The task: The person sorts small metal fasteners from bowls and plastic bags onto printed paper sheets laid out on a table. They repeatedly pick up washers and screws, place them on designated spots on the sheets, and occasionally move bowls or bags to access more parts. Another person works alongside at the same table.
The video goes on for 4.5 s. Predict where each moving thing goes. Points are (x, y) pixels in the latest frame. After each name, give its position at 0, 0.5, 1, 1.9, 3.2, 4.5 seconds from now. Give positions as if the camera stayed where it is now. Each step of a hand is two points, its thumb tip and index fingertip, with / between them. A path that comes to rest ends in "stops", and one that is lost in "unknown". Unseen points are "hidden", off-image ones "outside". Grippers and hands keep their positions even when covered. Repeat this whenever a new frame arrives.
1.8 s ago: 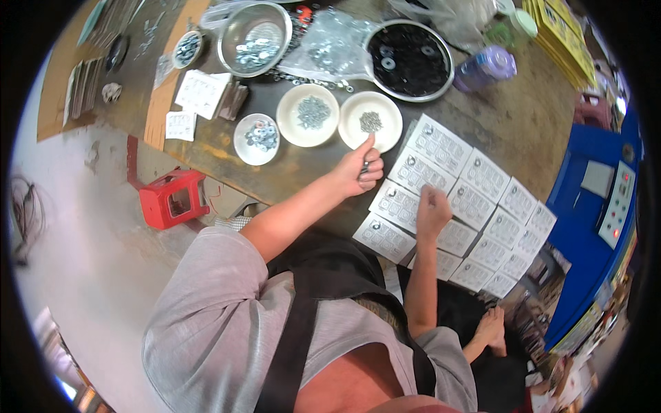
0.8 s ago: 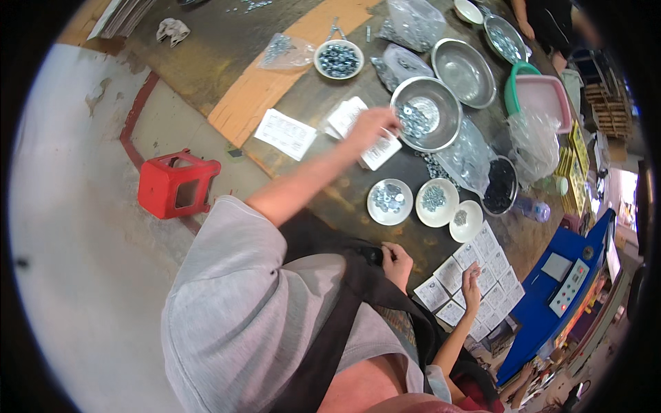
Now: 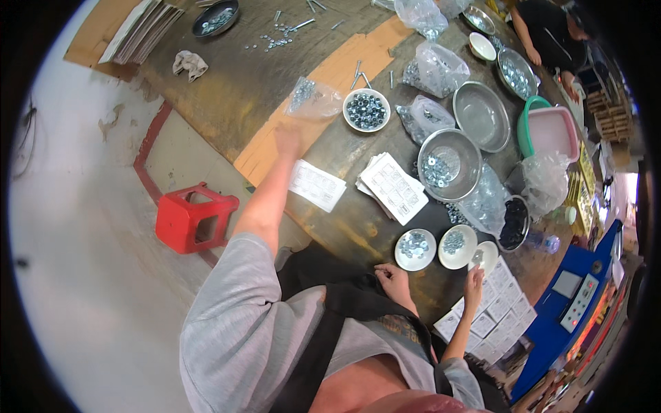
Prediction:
small clear plastic bag: (313, 99) (313, 99) (313, 99) (313, 99) (409, 282) (417, 298)
small pile of silver nuts: (277, 41) (277, 41) (300, 42) (264, 130) stops
left hand: (294, 120)/(278, 119) (260, 43)/(241, 42) (309, 49)/(306, 42) (264, 130)/(266, 120) (397, 258)/(398, 263) (417, 279)/(417, 284)
right hand: (377, 272)/(377, 267) (287, 229)/(290, 228) (276, 183)/(277, 182) (310, 122)/(326, 115) (425, 288)/(428, 286) (420, 310)/(416, 307)

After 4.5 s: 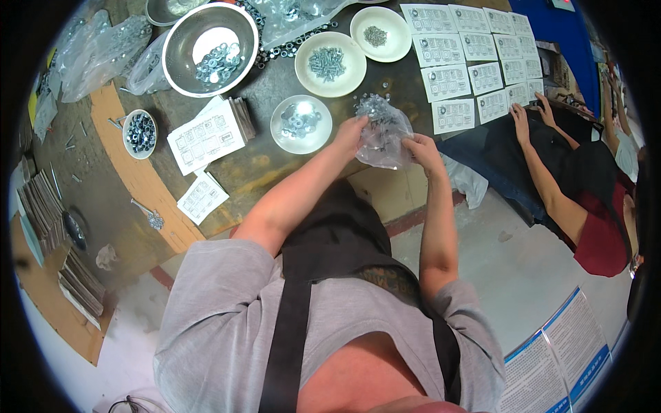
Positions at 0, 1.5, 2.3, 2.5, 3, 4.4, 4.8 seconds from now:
small clear plastic bag: (383, 134) (391, 136) (241, 219) (190, 213) (237, 226) (182, 191) (182, 191)
left hand: (366, 118)/(374, 119) (376, 113)/(385, 116) (227, 204)/(231, 198) (172, 209)/(172, 200) (211, 205)/(214, 194) (292, 170)/(297, 166) (359, 122)/(341, 96)
right hand: (402, 138)/(399, 137) (404, 101)/(400, 116) (397, 113)/(389, 119) (393, 133)/(387, 135) (374, 120)/(390, 112) (376, 129)/(394, 114) (384, 113)/(408, 99)

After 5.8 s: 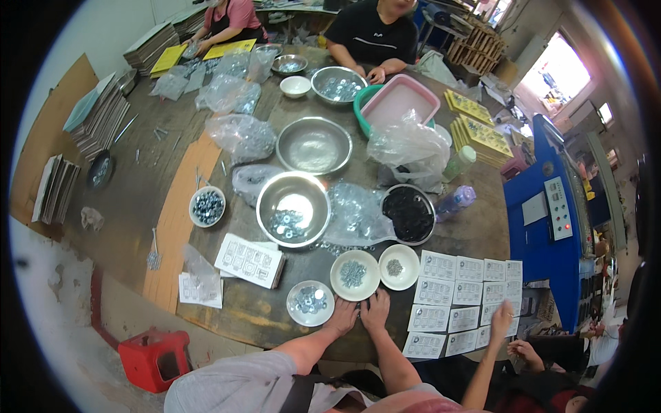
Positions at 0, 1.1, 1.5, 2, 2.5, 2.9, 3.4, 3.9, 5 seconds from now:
handful of silver nuts: hidden (367, 314) (354, 333) (327, 350) (304, 362) (329, 364) (374, 366) (396, 357) (396, 337)
left hand: (358, 310)/(357, 294) (347, 349)/(355, 338) (327, 358)/(335, 363) (324, 349)/(333, 354) (314, 354)/(315, 360) (318, 357)/(310, 364) (386, 349)/(397, 355) (403, 342)/(409, 345) (404, 326)/(409, 330)
right hand: (363, 301)/(370, 291) (361, 318)/(377, 307) (352, 328)/(357, 328) (311, 354)/(317, 356) (307, 370)/(309, 371) (356, 358)/(353, 358) (382, 373)/(390, 370) (403, 363)/(409, 360) (409, 344)/(414, 339)

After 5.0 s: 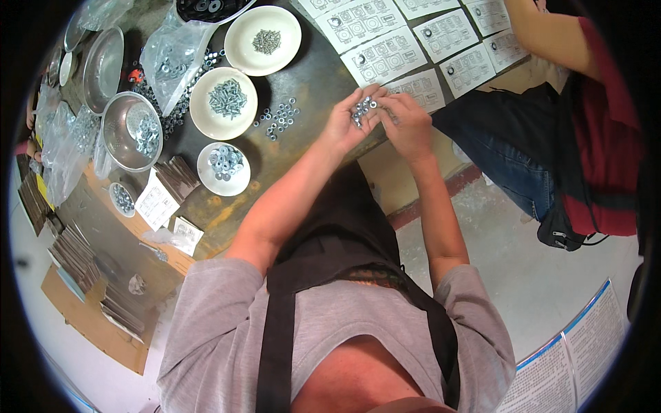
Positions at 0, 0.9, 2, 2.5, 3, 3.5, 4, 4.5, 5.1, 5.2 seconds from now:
handful of silver nuts: (362, 109) (341, 85) (347, 52) (337, 51) (346, 41) (339, 38) (349, 31) (368, 14) (371, 14) (379, 20)
left hand: (358, 91)/(376, 88) (336, 67)/(351, 63) (341, 37)/(350, 31) (324, 35)/(342, 29) (339, 22)/(354, 19) (327, 20)/(336, 14) (335, 15)/(345, 8) outside outside outside
right hand: (385, 110)/(385, 100) (375, 57)/(379, 57) (353, 35)/(346, 29) (353, 26)/(349, 18) (349, 19)/(343, 14) outside (358, 19)/(350, 11) outside outside (386, 5)/outside

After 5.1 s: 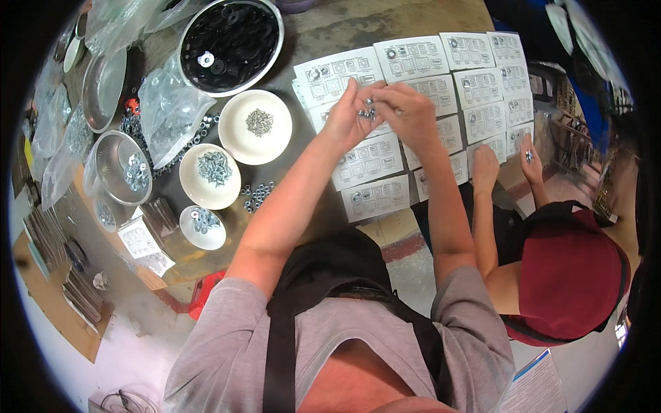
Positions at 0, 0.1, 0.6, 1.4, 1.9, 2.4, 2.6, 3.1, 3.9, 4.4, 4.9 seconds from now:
handful of silver nuts: (367, 112) (372, 120) (379, 142) (371, 125) (385, 156) (380, 163) (378, 158) (392, 183) hidden hidden hidden
left hand: (349, 80)/(383, 85) (361, 86)/(391, 95) (387, 116)/(402, 123) (364, 95)/(388, 99) (393, 143)/(399, 133) (388, 144)/(395, 142) (383, 138)/(393, 136) (397, 173)/(404, 164) (393, 198)/(398, 192) (354, 209)/(362, 204) (350, 206)/(358, 201)
right hand: (381, 104)/(376, 94) (384, 111)/(378, 104) (415, 93)/(416, 89) (413, 93)/(415, 85) (406, 157)/(407, 152) (420, 135)/(421, 134) (422, 133)/(423, 133) (396, 189)/(399, 185) (434, 173)/(433, 173) (436, 171)/(440, 167) (433, 171)/(439, 166)

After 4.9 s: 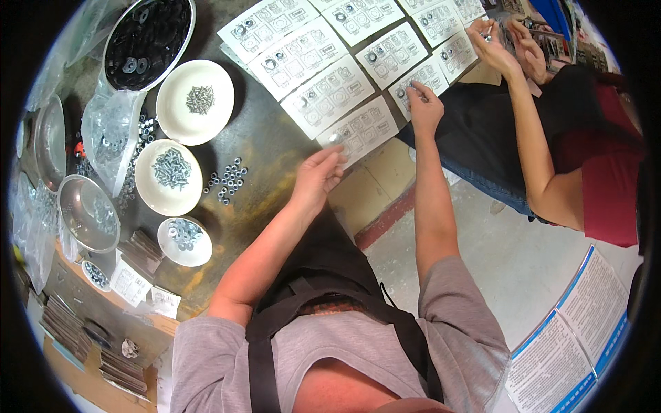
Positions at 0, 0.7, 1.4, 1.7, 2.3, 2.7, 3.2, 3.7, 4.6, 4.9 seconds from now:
large clear bag of washers: (111, 134) (111, 134) (115, 118) (107, 119) (94, 135) stops
handful of larger silver nuts: hidden hidden hidden hidden hidden hidden (233, 227) (323, 215) (313, 215) (312, 207)
left hand: (333, 155)/(341, 148) (247, 223)/(245, 211) (154, 202)/(150, 190) (165, 155)/(133, 151) (153, 143)/(145, 132) (145, 161)/(136, 150) (209, 206)/(223, 192) (309, 195)/(320, 180) (311, 196)/(321, 183) (308, 187)/(318, 174)
right hand: (409, 90)/(413, 84) (280, 181)/(276, 174) (139, 148)/(142, 154) (83, 94)/(93, 74) (180, 229)/(176, 216) (209, 244)/(204, 233) (244, 257)/(241, 249) (332, 209)/(334, 200) (361, 121)/(368, 116) (361, 125)/(365, 117)

